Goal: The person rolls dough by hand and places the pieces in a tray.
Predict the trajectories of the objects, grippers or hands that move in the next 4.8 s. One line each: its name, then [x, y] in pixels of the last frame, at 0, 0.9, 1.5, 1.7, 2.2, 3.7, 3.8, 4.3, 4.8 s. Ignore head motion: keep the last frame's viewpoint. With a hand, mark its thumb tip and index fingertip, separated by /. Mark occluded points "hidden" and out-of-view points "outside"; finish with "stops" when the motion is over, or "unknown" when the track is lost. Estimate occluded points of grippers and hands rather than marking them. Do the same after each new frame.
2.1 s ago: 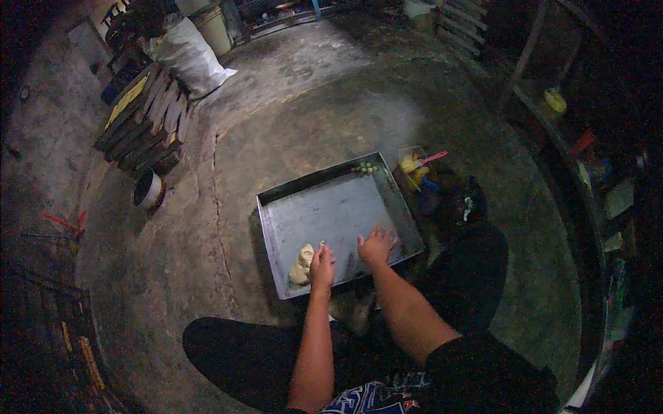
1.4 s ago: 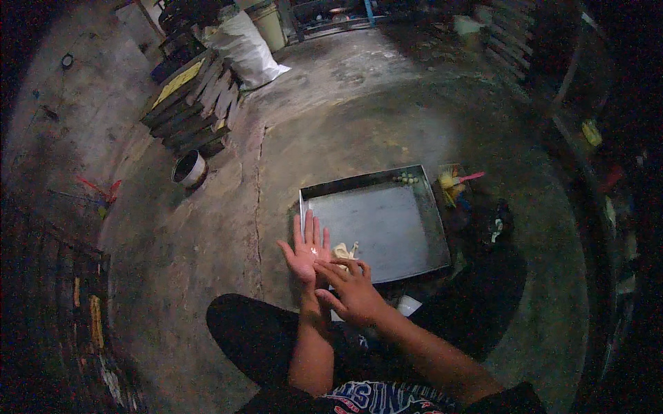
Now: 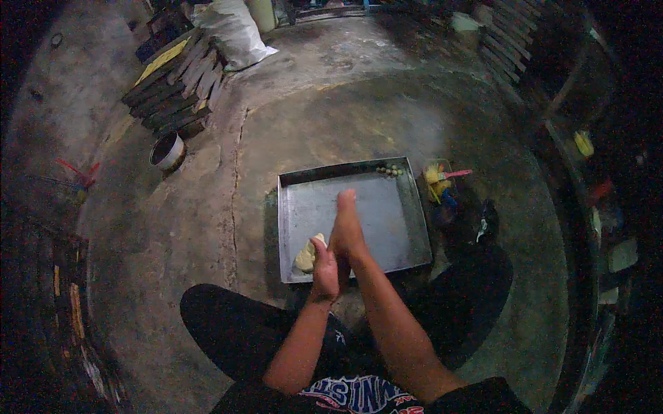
left hand: [308, 238]/[339, 227] [257, 231]/[280, 214] [276, 229]/[278, 223] [285, 224]/[283, 219] [290, 226]/[287, 221] [298, 224]/[302, 219] [297, 223]/[303, 220] [304, 229]/[310, 228] [316, 230]/[319, 230]
right hand: [313, 224]/[333, 200] [254, 265]/[254, 228] [339, 247]/[331, 235] [337, 247]/[332, 239] [331, 252]/[336, 247] [344, 245]/[351, 243] [343, 240]/[351, 239] [341, 249]/[352, 246] [343, 229]/[346, 230]

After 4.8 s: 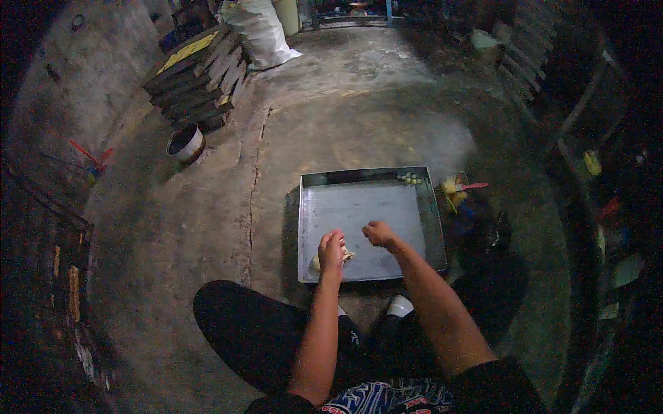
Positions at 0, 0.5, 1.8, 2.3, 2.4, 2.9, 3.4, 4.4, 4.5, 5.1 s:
left hand: [338, 230]/[340, 232] [349, 226]/[360, 224] [342, 224]/[342, 215] [347, 227]/[352, 221] [334, 222]/[346, 216] [349, 230]/[349, 219] [332, 222]/[338, 217] [338, 218]/[357, 209] [338, 218]/[358, 209] [346, 226]/[351, 224]
right hand: [362, 232]/[364, 234] [366, 228]/[366, 219] [353, 225]/[346, 203] [361, 232]/[346, 223] [358, 234]/[340, 219] [363, 235]/[368, 227] [351, 236]/[351, 222] [364, 222]/[357, 206] [365, 222]/[357, 208] [357, 230]/[357, 212]

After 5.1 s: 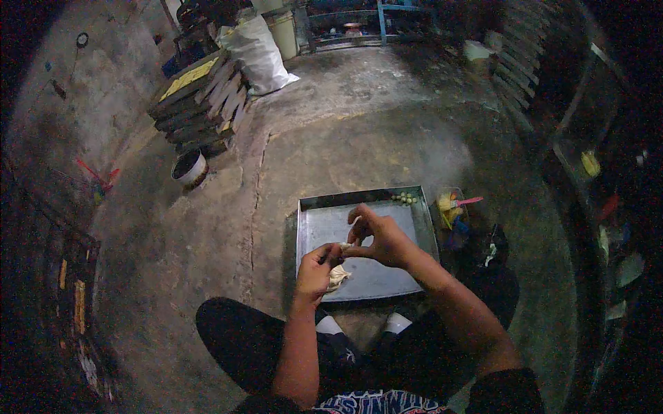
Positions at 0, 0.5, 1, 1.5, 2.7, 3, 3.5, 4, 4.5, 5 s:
small piece of dough: [344, 246] [335, 240] [337, 240] [337, 253] [324, 240] [343, 233] [330, 245] [336, 246] [316, 245] [327, 240]
left hand: [337, 248]/[343, 246] [326, 243]/[337, 240] [325, 242]/[340, 240] [322, 248]/[352, 254] [319, 244]/[324, 240] [329, 244]/[341, 237] [319, 242]/[333, 238] [323, 243]/[337, 238] [317, 243]/[322, 234] [318, 242]/[330, 239]
right hand: [346, 252]/[345, 236] [343, 244]/[337, 236] [347, 246]/[343, 232] [347, 260]/[345, 248] [340, 253]/[329, 238] [346, 247]/[344, 226] [340, 252]/[336, 239] [346, 253]/[337, 229] [331, 264]/[332, 212] [341, 258]/[330, 240]

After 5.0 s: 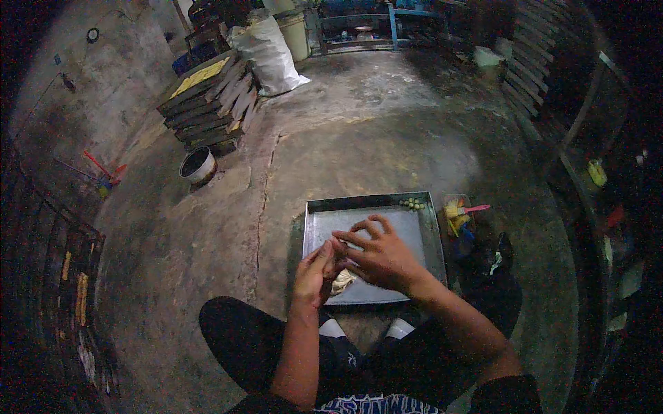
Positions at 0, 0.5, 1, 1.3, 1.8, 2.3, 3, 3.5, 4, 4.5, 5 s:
small piece of dough: [336, 242] [351, 249] [349, 255] [351, 253] [357, 233] [349, 250] [340, 249] [339, 245] [337, 242] [347, 253] [345, 248]
left hand: [326, 244]/[338, 242] [339, 250]/[346, 239] [348, 256]/[334, 231] [344, 252]/[348, 234] [338, 247]/[339, 232] [334, 247]/[340, 239] [337, 245]/[343, 235] [344, 252]/[342, 232] [336, 247]/[337, 241] [340, 252]/[352, 252] [340, 251]/[342, 240]
right hand: [349, 261]/[339, 242] [360, 255]/[356, 243] [357, 262]/[351, 246] [359, 256]/[353, 244] [366, 239]/[362, 232] [354, 259]/[351, 244] [353, 256]/[348, 242] [358, 258]/[348, 246] [352, 254]/[338, 229] [354, 257]/[355, 246] [352, 262]/[345, 247]

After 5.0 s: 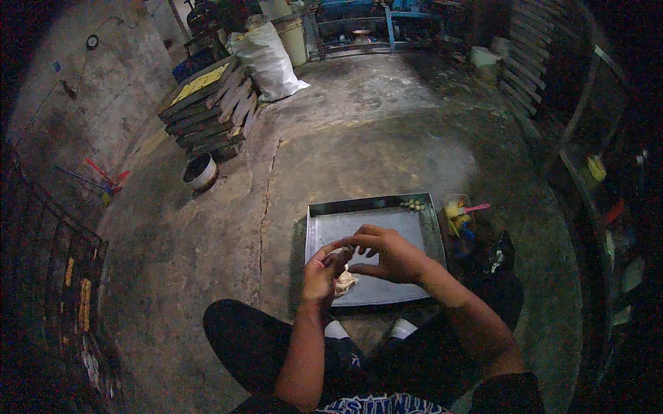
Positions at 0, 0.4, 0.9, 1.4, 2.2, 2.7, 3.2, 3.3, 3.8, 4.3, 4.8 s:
left hand: [343, 252]/[345, 241] [324, 248]/[346, 245] [348, 263]/[350, 251] [395, 278]/[378, 239] [337, 266]/[353, 238] [340, 272]/[354, 239] [358, 268]/[378, 262] [370, 276]/[390, 272] [349, 273]/[374, 263] [341, 251]/[362, 230] [389, 259]/[383, 221]
right hand: [355, 262]/[348, 247] [345, 264]/[343, 247] [318, 290]/[322, 250] [360, 258]/[360, 234] [349, 259]/[365, 230] [372, 228]/[372, 217] [378, 245]/[382, 240] [388, 256]/[391, 250] [375, 255]/[377, 250] [348, 260]/[352, 225] [430, 253]/[407, 217]

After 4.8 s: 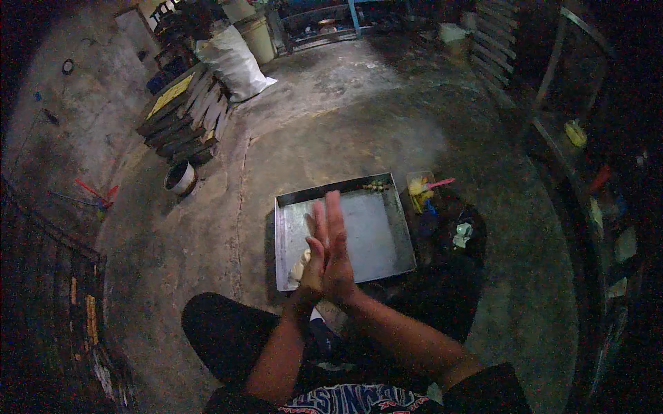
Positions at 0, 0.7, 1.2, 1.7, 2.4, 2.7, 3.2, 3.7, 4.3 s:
left hand: [300, 240]/[312, 206] [291, 237]/[319, 221] [284, 241]/[298, 231] [276, 245]/[287, 215] [298, 250]/[323, 225] [338, 255]/[332, 227] [324, 242]/[329, 239] [315, 239]/[329, 237] [315, 240]/[320, 231]
right hand: [341, 233]/[332, 201] [316, 248]/[320, 224] [295, 263]/[307, 237] [310, 257]/[316, 228] [327, 240]/[327, 223] [357, 224]/[345, 220] [326, 234]/[318, 218] [324, 237]/[319, 221] [326, 234]/[323, 224]

